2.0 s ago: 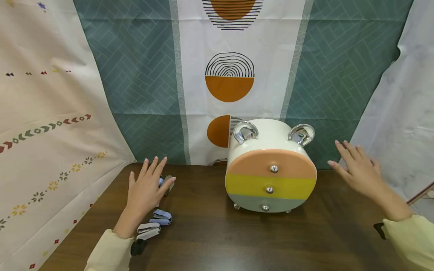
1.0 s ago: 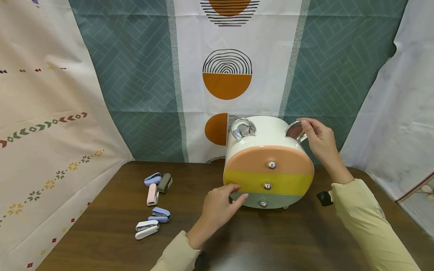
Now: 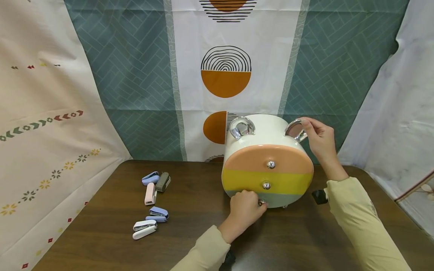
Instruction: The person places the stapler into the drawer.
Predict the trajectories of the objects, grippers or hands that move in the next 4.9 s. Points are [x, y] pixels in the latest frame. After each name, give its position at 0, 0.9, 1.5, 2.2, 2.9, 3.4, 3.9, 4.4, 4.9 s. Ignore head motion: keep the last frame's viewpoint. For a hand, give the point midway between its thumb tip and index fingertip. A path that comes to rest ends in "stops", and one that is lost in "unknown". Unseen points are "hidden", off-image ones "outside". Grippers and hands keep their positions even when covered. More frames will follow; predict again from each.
green drawer with silver knob: [267, 200] [268, 207] [270, 217] [271, 223] stops
left hand: [258, 206] [262, 219] [265, 241] [268, 253] [233, 241] [178, 219] [148, 227] [142, 231] [143, 227]

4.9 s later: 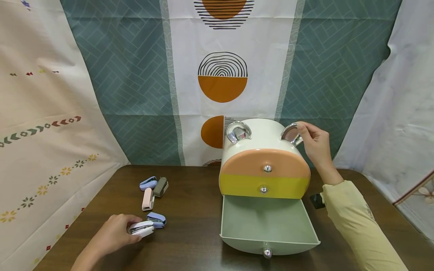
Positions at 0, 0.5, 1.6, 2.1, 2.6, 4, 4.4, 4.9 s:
white mini stapler: [141, 230] [165, 219] [246, 223] [257, 229] [261, 232] stops
left hand: [140, 233] [165, 218] [243, 223] [252, 231] [256, 237] [223, 214] [178, 212] [155, 220]

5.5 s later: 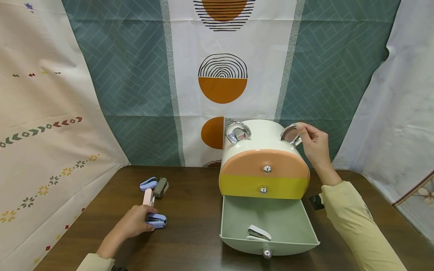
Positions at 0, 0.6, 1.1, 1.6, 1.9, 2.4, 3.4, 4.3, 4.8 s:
blue mini stapler: [156, 221] [169, 213] [199, 207] [227, 215] [238, 221] [247, 230] [251, 231] stops
left hand: [153, 223] [167, 213] [196, 208] [224, 214] [236, 220] [239, 230] [246, 232] [193, 197] [158, 189]

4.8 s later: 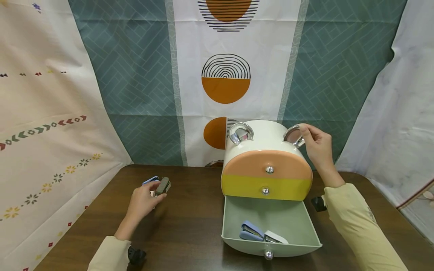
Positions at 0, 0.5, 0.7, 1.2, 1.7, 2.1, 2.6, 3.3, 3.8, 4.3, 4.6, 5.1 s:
pink mini stapler: [151, 198] [151, 198] [151, 198] [151, 198] [151, 192] [170, 192] [201, 200] [238, 214] [245, 225] [253, 229] stops
left hand: [160, 188] [149, 193] [149, 195] [149, 196] [148, 189] [167, 188] [201, 197] [237, 217] [241, 229] [249, 231] stops

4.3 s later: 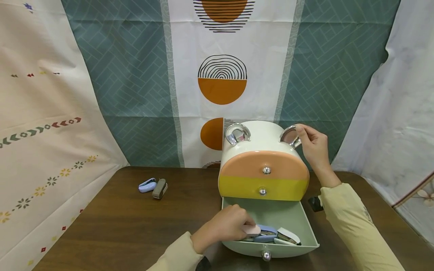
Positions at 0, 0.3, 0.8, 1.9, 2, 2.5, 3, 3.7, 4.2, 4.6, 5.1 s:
olive-gray mini stapler: [160, 189] [160, 189] [160, 189] [160, 189] [160, 189] [161, 188] [161, 188] [178, 191] [210, 202] [234, 209] [247, 215]
left hand: [247, 233] [248, 232] [247, 231] [164, 185] [160, 185] [157, 188] [157, 189] [173, 191] [206, 203] [231, 212] [243, 216]

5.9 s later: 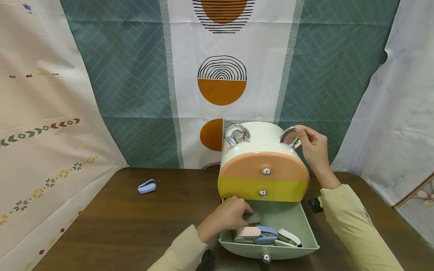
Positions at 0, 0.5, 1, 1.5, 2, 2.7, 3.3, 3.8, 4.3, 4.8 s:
blue mini stapler: [147, 187] [147, 187] [147, 187] [148, 186] [149, 186] [151, 188] [159, 186] [183, 194] [214, 208] [232, 216]
left hand: [248, 220] [248, 220] [221, 205] [166, 189] [147, 183] [147, 192] [158, 188] [182, 196] [214, 210] [232, 217]

